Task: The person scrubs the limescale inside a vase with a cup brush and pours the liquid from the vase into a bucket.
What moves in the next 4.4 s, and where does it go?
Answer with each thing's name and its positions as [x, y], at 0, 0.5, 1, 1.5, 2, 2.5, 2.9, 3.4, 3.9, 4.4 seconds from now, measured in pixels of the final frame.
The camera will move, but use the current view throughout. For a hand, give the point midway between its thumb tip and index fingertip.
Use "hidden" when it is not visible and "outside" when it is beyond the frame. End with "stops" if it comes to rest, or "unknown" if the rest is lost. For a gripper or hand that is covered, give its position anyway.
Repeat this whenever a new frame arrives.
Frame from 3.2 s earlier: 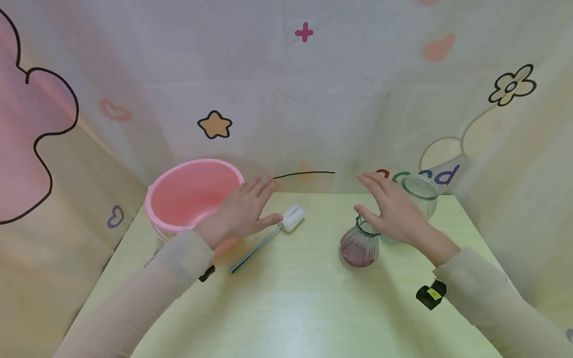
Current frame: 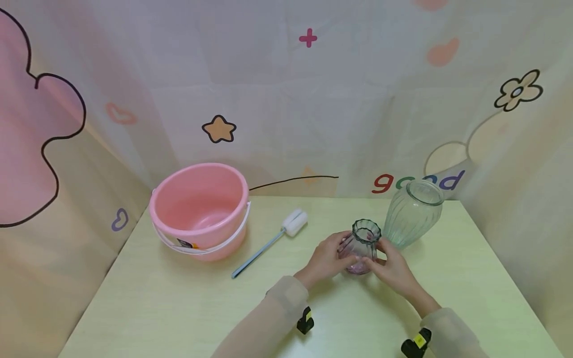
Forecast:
small purple ribbed glass vase: [359, 248] [340, 249] [323, 256] [312, 259] stops
left hand: [351, 240] [333, 242] [317, 248] [307, 251] [304, 253] [304, 254] [294, 252] [265, 253] [251, 262] [250, 266]
right hand: [362, 244] [344, 245] [327, 250] [317, 252] [315, 254] stops

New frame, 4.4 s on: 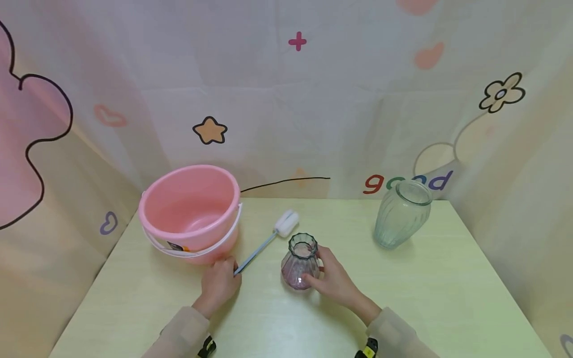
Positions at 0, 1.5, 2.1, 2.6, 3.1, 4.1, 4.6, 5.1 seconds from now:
cup brush with blue handle and white sponge head: [265, 243] [271, 224] [258, 239] [262, 238] [257, 241] [262, 208] [280, 197] [301, 198]
left hand: [242, 268] [261, 217] [268, 204] [268, 200] [266, 198] [272, 166] [287, 153] [310, 153]

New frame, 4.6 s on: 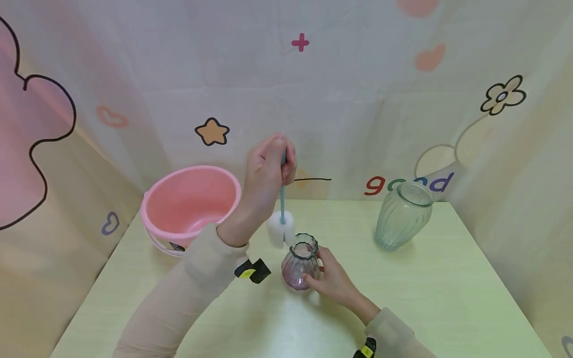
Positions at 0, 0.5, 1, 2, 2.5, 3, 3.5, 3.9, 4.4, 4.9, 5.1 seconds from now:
cup brush with blue handle and white sponge head: [283, 198] [304, 199] [309, 211] [306, 217] [312, 220] [308, 220] [307, 222] [308, 224] [307, 233] [309, 243] [308, 243]
left hand: [291, 154] [313, 154] [321, 166] [315, 174] [324, 178] [314, 180] [312, 182] [314, 186] [316, 188] [318, 193] [315, 194]

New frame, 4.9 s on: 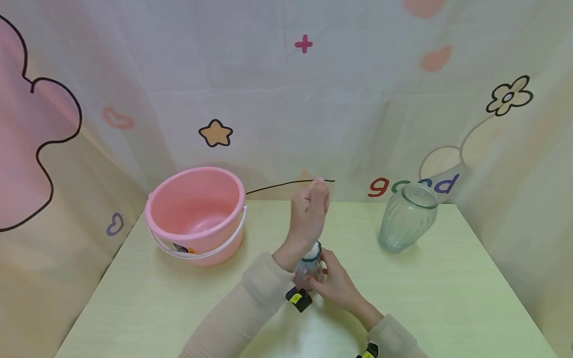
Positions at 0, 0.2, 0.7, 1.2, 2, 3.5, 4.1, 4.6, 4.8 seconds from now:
cup brush with blue handle and white sponge head: [312, 245] [312, 245] [312, 264] [313, 267] [311, 255] [312, 270] [311, 255] [311, 263] [312, 269]
left hand: [322, 195] [319, 195] [312, 208] [320, 215] [320, 202] [321, 218] [320, 204] [319, 212] [320, 219]

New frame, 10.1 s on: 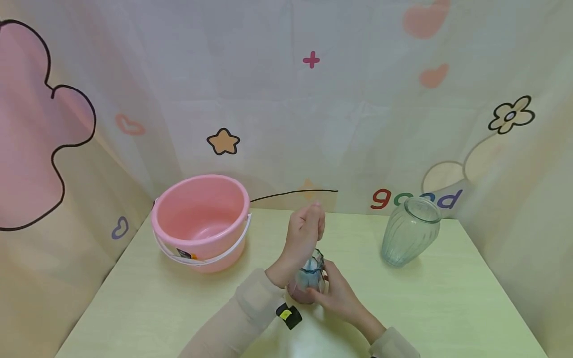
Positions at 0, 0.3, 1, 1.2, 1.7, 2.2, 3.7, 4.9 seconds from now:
cup brush with blue handle and white sponge head: [310, 263] [310, 264] [312, 278] [313, 278] [313, 269] [311, 264] [313, 269] [313, 273]
left hand: [318, 216] [319, 219] [323, 232] [324, 231] [320, 220] [320, 215] [321, 221] [321, 226]

